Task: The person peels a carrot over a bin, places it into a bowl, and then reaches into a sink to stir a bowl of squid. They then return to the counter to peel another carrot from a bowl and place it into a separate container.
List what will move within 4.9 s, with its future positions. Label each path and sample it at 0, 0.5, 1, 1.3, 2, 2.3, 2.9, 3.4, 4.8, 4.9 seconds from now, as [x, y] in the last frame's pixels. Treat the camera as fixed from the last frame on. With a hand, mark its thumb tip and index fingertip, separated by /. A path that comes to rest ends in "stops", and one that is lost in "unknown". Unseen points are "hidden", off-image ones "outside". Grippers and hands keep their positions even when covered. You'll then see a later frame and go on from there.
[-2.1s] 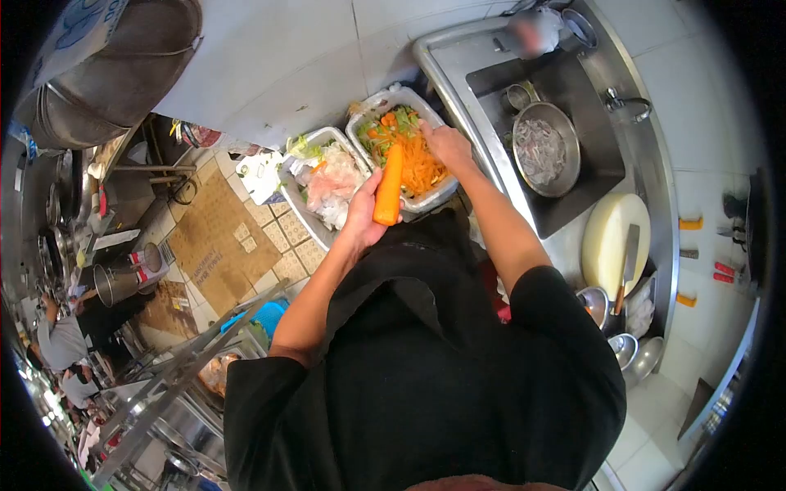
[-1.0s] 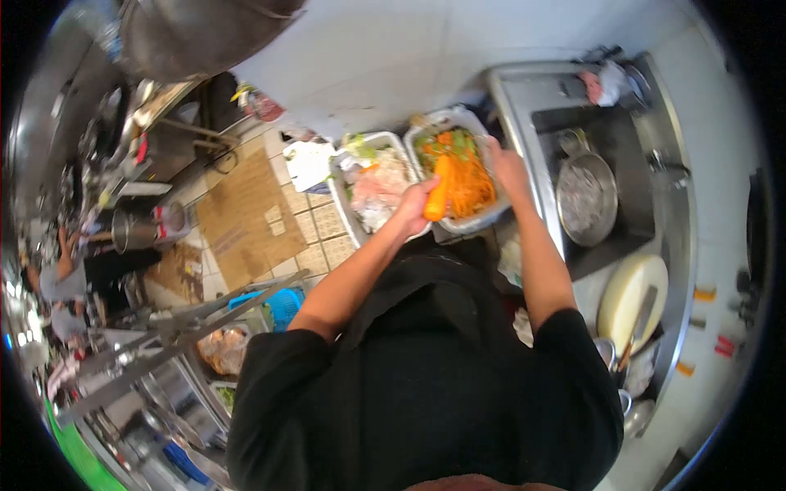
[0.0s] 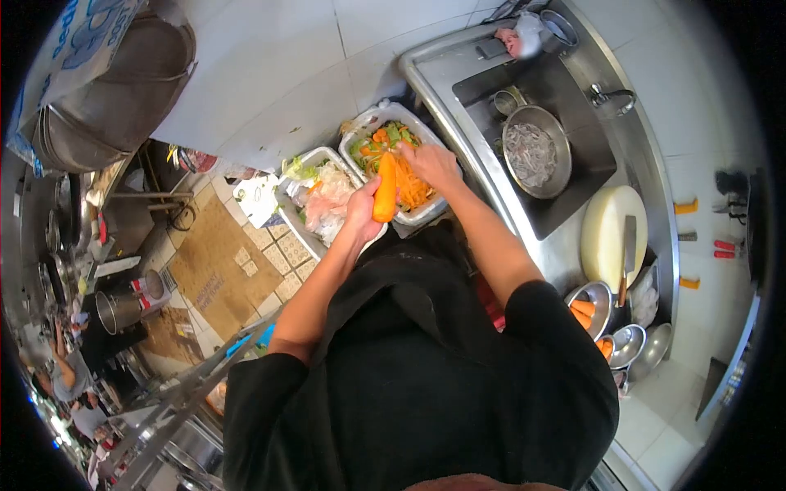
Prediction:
long carrot: [386, 188] [376, 173] [376, 178] [374, 169] [381, 160] [381, 164] [375, 171] [387, 189] [384, 179] [389, 190]
metal vegetable peeler: [387, 196] [383, 192] [388, 176] [391, 166] [399, 151] [387, 186] hidden hidden [391, 182] hidden
left hand: [377, 176]/[392, 178] [365, 163]/[378, 163] [366, 165]/[380, 169] [363, 156]/[377, 158] [368, 149]/[385, 148] [366, 156]/[381, 156] [363, 161]/[378, 163] [376, 173]/[392, 177] [373, 168]/[386, 170] [381, 177]/[395, 180]
right hand: [405, 144]/[424, 162] [391, 184]/[412, 199] [415, 120]/[431, 143] [402, 161]/[418, 177] [408, 151]/[424, 165] [394, 180]/[416, 194] [403, 139]/[422, 159] [406, 143]/[424, 160] [400, 175]/[418, 190] [410, 145]/[426, 165]

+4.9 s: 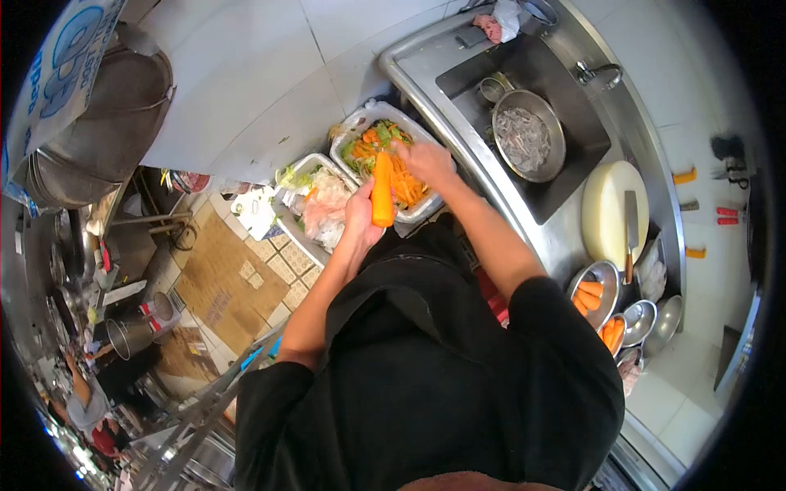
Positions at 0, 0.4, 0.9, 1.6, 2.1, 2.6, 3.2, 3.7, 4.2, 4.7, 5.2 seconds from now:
long carrot: [382, 190] [370, 175] [373, 191] [604, 321] [604, 346] [604, 346] [604, 346] hidden hidden hidden hidden
short carrot: hidden hidden hidden [595, 288] [595, 288] [587, 284] [533, 190] [377, 194] [363, 251] [396, 204] [364, 248]
metal vegetable peeler: hidden hidden hidden hidden [603, 313] [607, 283] [579, 210] [546, 152] [546, 150] [546, 148] hidden
pile of squid strips: [522, 139] [522, 139] [522, 139] [522, 139] [522, 139] [522, 139] [522, 139] [522, 139] [522, 134] [537, 123] [523, 131]
left hand: [371, 179]/[386, 180] [357, 167]/[372, 166] [371, 183]/[378, 184] [575, 222]/[570, 216] [586, 250]/[584, 245] [565, 214]/[563, 209] [545, 189]/[540, 184] [388, 182]/[385, 184] [379, 247]/[376, 253] [411, 203]/[402, 209] [378, 246]/[371, 252]
right hand: [397, 144]/[416, 161] [391, 172]/[414, 187] [446, 123]/[455, 141] [613, 322]/[608, 323] [600, 307]/[598, 316] [594, 280]/[602, 286] [553, 191]/[540, 212] [540, 153]/[538, 155] [525, 137]/[523, 137] [542, 145]/[542, 152] [524, 142]/[524, 144]

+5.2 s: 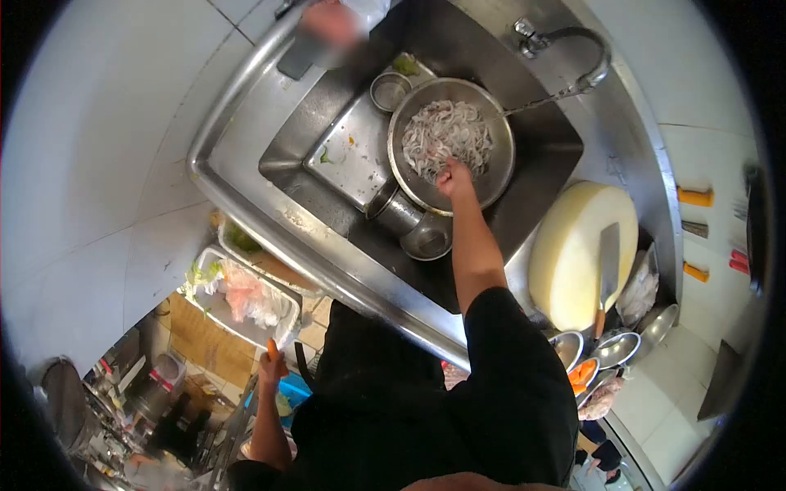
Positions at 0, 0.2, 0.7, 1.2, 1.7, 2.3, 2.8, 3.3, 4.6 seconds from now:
short carrot: [273, 351] [281, 358] [291, 331] [293, 345] [289, 329] [289, 329] [271, 327] [271, 350] [253, 342]
metal vegetable peeler: hidden hidden hidden hidden hidden hidden [605, 162] [621, 80] [260, 357]
curved metal faucet spout: [596, 39] [596, 39] [596, 39] [596, 39] [596, 39] [596, 39] [596, 39] [596, 41] [600, 87]
left hand: [282, 352]/[280, 356] [290, 358]/[289, 362] [298, 333]/[294, 333] [300, 347]/[297, 349] [298, 330]/[294, 332] [298, 333]/[294, 333] [279, 333]/[276, 332] [279, 353]/[277, 353] [231, 342]/[246, 333]
right hand: [449, 157]/[449, 161] [449, 133]/[447, 136] [460, 158]/[456, 165] [446, 153]/[450, 159] [470, 166]/[472, 169] [462, 173]/[461, 179] [578, 151]/[575, 162] [591, 79]/[589, 80] [264, 362]/[291, 349]

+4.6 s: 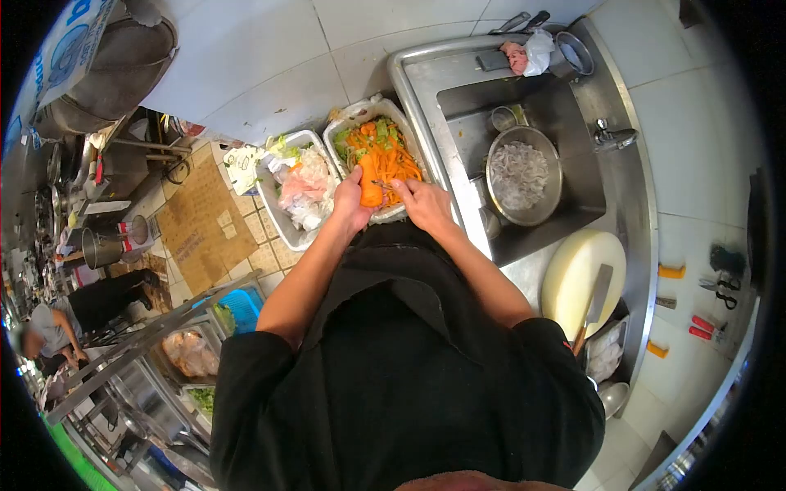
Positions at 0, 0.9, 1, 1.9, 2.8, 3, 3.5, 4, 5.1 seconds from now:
short carrot: [370, 182] [358, 196] [350, 193] [346, 190] [357, 198] [347, 189] [351, 189] [347, 180] [342, 176]
metal vegetable peeler: [384, 185] hidden hidden [355, 187] hidden hidden [359, 178] [351, 192] [346, 190]
left hand: [356, 168]/[375, 169] [348, 182]/[364, 188] [338, 179]/[354, 183] [335, 178]/[349, 180] [347, 184]/[363, 188] [339, 175]/[352, 178] [340, 176]/[354, 178] [335, 169]/[349, 167] [329, 165]/[344, 161]
right hand: [396, 184]/[409, 196] [386, 145]/[403, 161] [386, 142]/[404, 162] [360, 179]/[383, 189] [374, 144]/[397, 161] [380, 135]/[400, 156] [363, 172]/[386, 184] [358, 181]/[383, 193] [350, 178]/[375, 195]

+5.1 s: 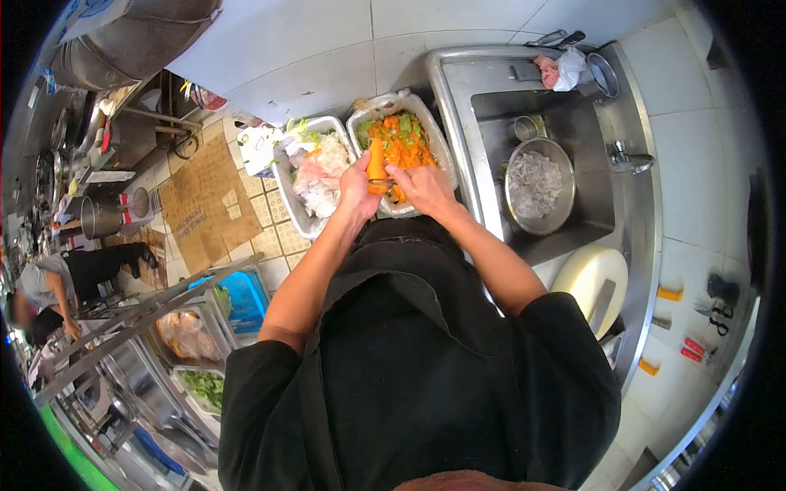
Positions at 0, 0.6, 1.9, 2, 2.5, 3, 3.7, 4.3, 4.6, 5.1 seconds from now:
short carrot: [377, 167] [379, 177] [377, 180] [375, 176] [379, 186] [380, 174] [533, 418] [523, 411] stops
thick carrot: hidden hidden hidden hidden hidden [525, 360] [525, 360] [525, 360] [524, 355] [546, 258]
metal vegetable peeler: [383, 182] hidden hidden hidden hidden hidden hidden hidden hidden [559, 287]
left hand: [365, 153]/[380, 151] [371, 162]/[385, 165] [365, 168]/[380, 169] [363, 164]/[377, 165] [377, 175]/[387, 174] [388, 190]/[385, 175] [508, 253]/[506, 244] [515, 254]/[511, 244] [500, 252]/[501, 242] [532, 247]/[525, 259]
right hand: [391, 170]/[410, 190] [423, 122]/[436, 147] [420, 141]/[432, 165] [398, 171]/[417, 188] [434, 127]/[447, 150] [433, 172]/[435, 193] [546, 400]/[531, 399] [544, 387]/[536, 391] [543, 361]/[540, 372] [549, 271]/[569, 273]

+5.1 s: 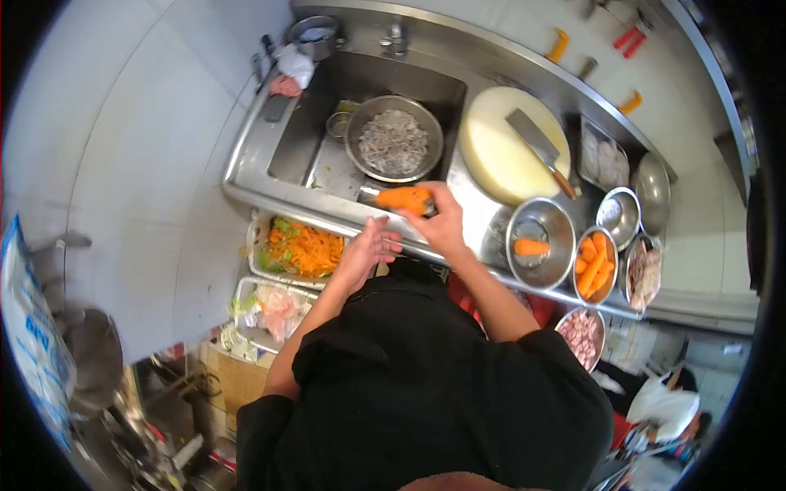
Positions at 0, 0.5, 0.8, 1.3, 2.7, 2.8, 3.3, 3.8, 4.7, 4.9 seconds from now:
thick carrot: [403, 200] [295, 263] [290, 281] [293, 293] [280, 290] [280, 290] [282, 294] [277, 288] [280, 288] [285, 291]
metal vegetable peeler: [429, 206] [297, 262] [286, 292] [276, 270] [274, 299] [274, 302] [272, 301] [270, 301] [277, 306] [275, 283]
left hand: [369, 218]/[392, 223] [276, 266]/[289, 256] [270, 284]/[280, 274] [271, 299]/[285, 290] [260, 299]/[270, 288] [260, 297]/[267, 286] [261, 303]/[271, 292] [255, 296]/[261, 285] [262, 296]/[265, 283] [264, 298]/[273, 286]
right hand: [403, 212]/[421, 188] [300, 257]/[321, 256] [289, 287]/[311, 278] [272, 262]/[296, 255] [261, 272]/[289, 264] [269, 295]/[295, 283] [272, 286]/[295, 275] [265, 295]/[293, 283] [272, 299]/[298, 287] [270, 279]/[297, 269]

